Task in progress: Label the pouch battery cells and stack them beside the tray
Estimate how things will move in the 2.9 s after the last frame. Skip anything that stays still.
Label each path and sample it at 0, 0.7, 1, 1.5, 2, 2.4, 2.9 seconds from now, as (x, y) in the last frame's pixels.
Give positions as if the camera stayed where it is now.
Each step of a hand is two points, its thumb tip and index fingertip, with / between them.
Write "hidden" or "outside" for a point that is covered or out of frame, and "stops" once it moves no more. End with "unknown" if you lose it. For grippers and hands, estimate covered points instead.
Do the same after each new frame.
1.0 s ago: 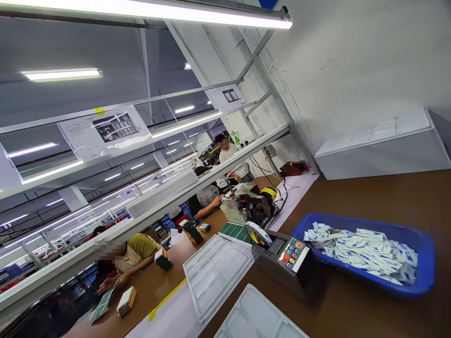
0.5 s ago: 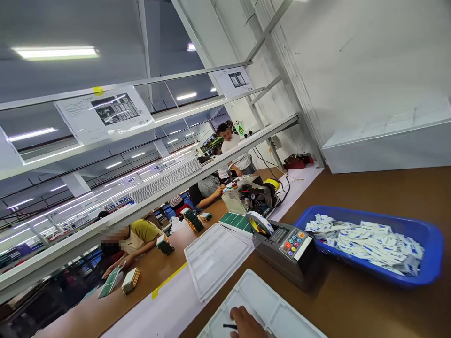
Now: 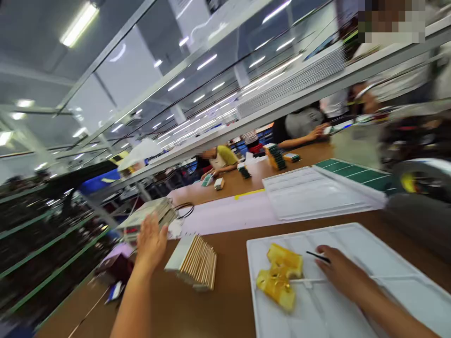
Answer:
stack of silver pouch battery cells: (194, 261) (194, 261) (194, 261) (194, 261) (196, 260) (196, 262) (207, 233)
thin black stick tool: (319, 256) (324, 264) (322, 263) stops
right hand: (318, 259)/(314, 254) (320, 264)/(321, 259) (320, 263)/(319, 259) stops

